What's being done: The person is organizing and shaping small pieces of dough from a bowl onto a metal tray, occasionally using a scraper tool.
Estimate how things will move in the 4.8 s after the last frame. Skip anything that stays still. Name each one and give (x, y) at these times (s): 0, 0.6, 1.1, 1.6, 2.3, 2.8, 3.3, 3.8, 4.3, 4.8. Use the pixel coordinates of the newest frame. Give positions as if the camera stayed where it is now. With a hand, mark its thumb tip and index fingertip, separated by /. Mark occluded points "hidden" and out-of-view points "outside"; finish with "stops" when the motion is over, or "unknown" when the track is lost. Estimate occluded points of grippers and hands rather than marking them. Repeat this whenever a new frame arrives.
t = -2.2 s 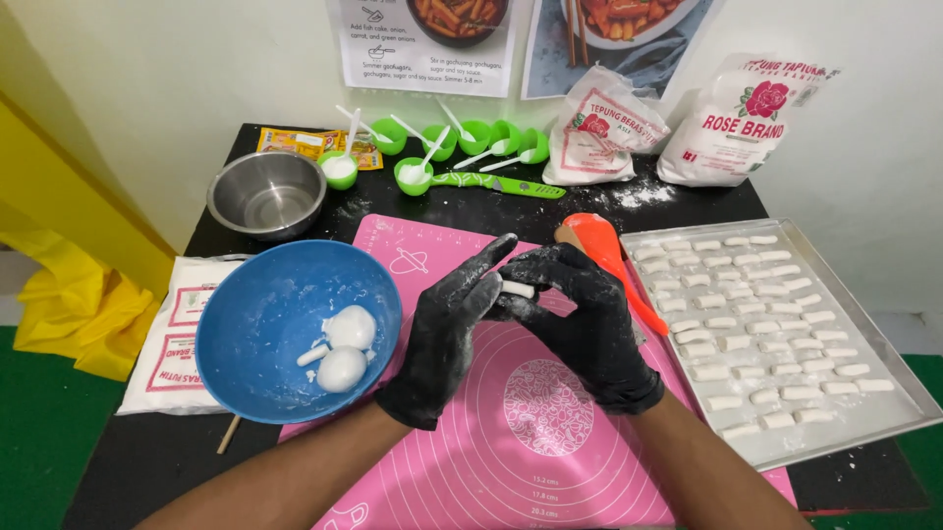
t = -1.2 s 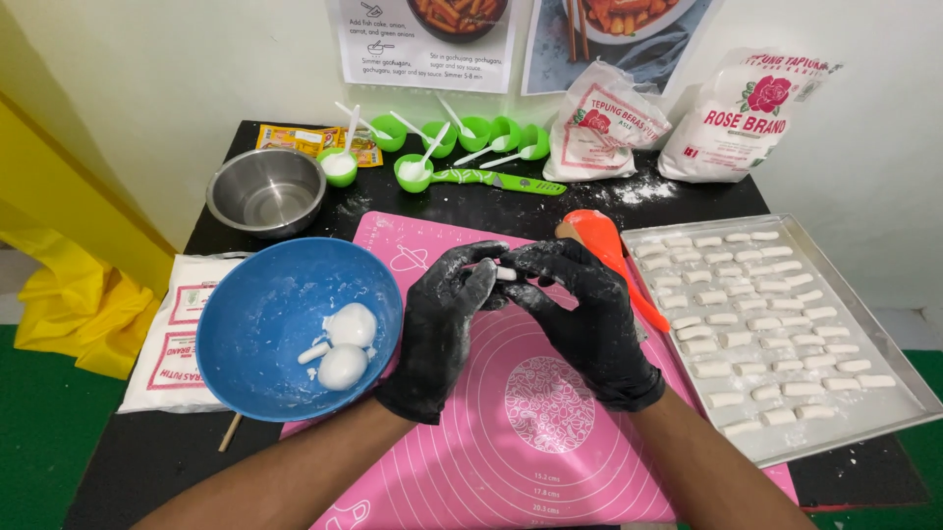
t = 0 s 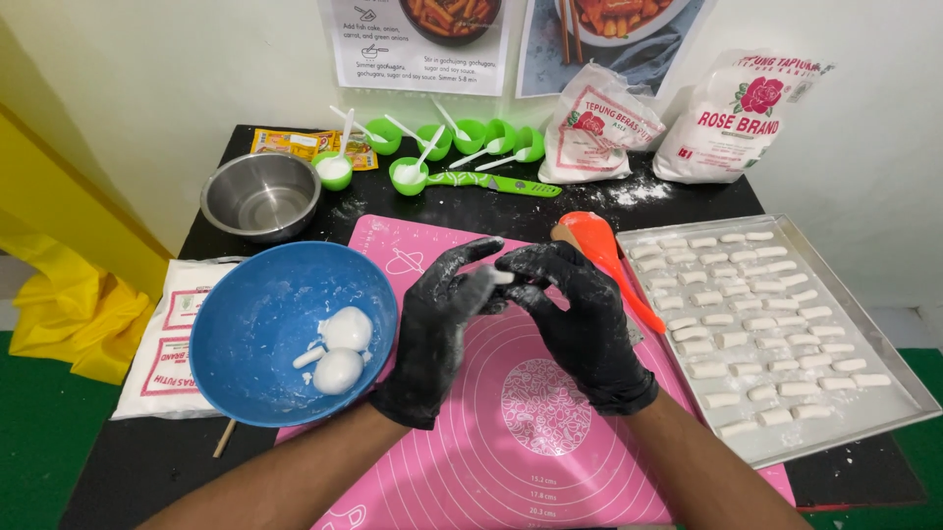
small white dough cylinder: (498, 277) (510, 282) (515, 282) (518, 284) (518, 290) (495, 280) (504, 278) (509, 273) (508, 278) (512, 281)
left hand: (495, 268)/(510, 262) (487, 289)/(507, 260) (487, 284)/(507, 248) (485, 280)/(510, 252) (504, 286)/(514, 244) (502, 279)/(494, 242) (482, 261)/(495, 238) (493, 284)/(504, 245) (485, 267)/(508, 238) (475, 270)/(500, 238)
right hand: (503, 279)/(507, 261) (494, 290)/(507, 257) (494, 292)/(506, 260) (494, 298)/(507, 264) (492, 303)/(507, 272) (494, 291)/(505, 268) (493, 283)/(504, 255) (506, 273)/(513, 245) (489, 289)/(504, 259) (487, 294)/(503, 258)

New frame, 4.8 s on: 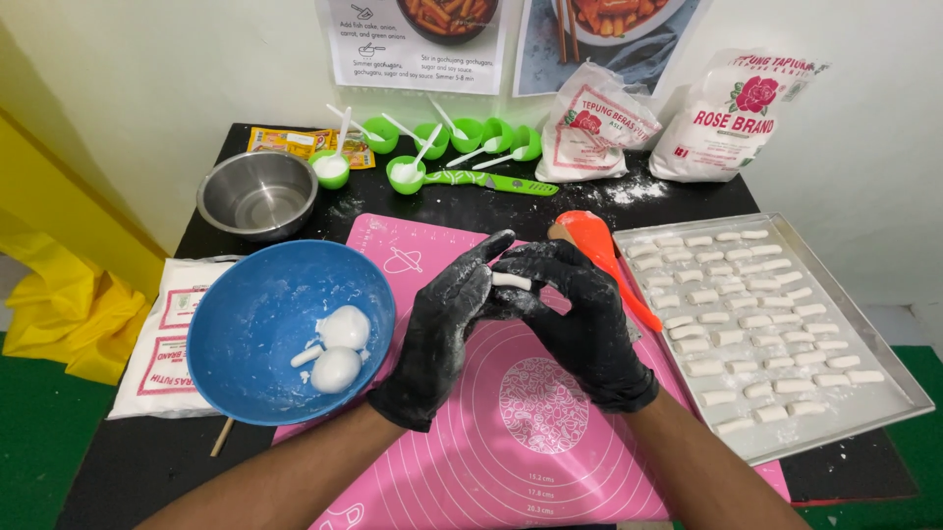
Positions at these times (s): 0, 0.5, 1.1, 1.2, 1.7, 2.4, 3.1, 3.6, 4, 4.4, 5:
left hand: (474, 269)/(499, 237) (484, 271)/(507, 234) (485, 274)/(508, 239) (478, 274)/(499, 239) (485, 280)/(512, 255) (497, 274)/(507, 238) (485, 270)/(500, 234) (486, 271)/(491, 236) (498, 280)/(493, 235) (474, 267)/(486, 229) (488, 272)/(489, 233)

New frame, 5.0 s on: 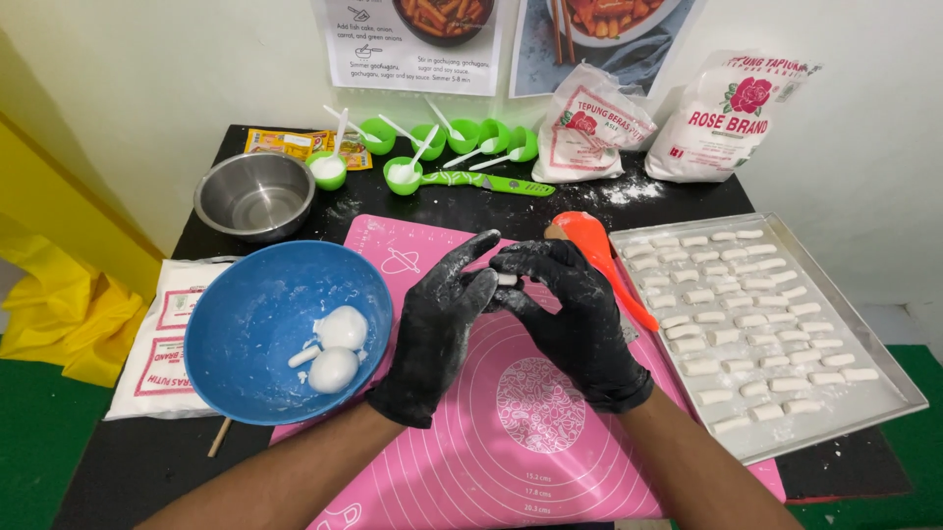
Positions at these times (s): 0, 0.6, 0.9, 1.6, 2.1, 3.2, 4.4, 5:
left hand: (484, 272)/(485, 233) (483, 266)/(494, 234) (487, 271)/(492, 238) (486, 265)/(494, 231) (493, 269)/(495, 232) (485, 277)/(498, 239) (481, 269)/(494, 236) (493, 292)/(504, 253)

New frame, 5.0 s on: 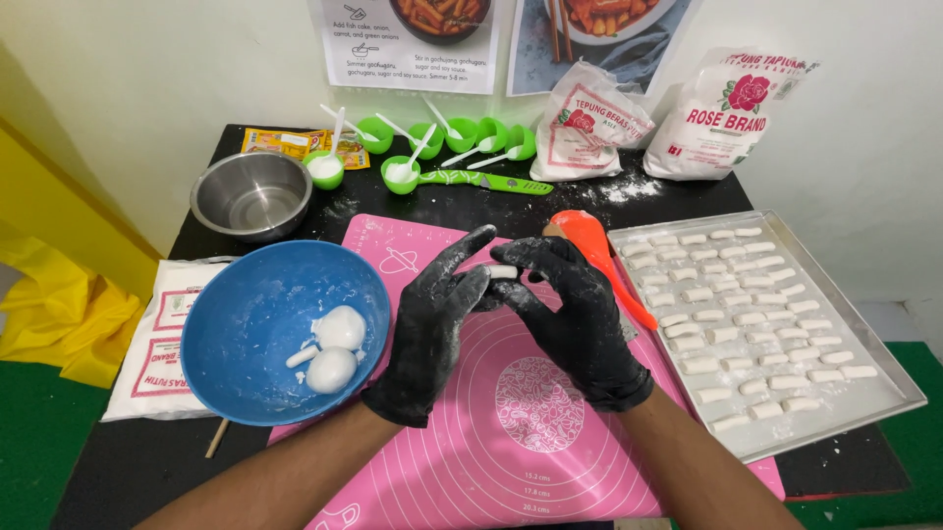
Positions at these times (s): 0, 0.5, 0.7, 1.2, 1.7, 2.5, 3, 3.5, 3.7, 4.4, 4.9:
left hand: (491, 290)/(502, 252) (484, 286)/(506, 257) (484, 274)/(504, 244) (487, 270)/(488, 230) (485, 281)/(504, 243) (472, 268)/(497, 231) (475, 268)/(493, 228) (477, 268)/(493, 227) (481, 277)/(501, 241) (494, 275)/(495, 235) (470, 260)/(487, 232)

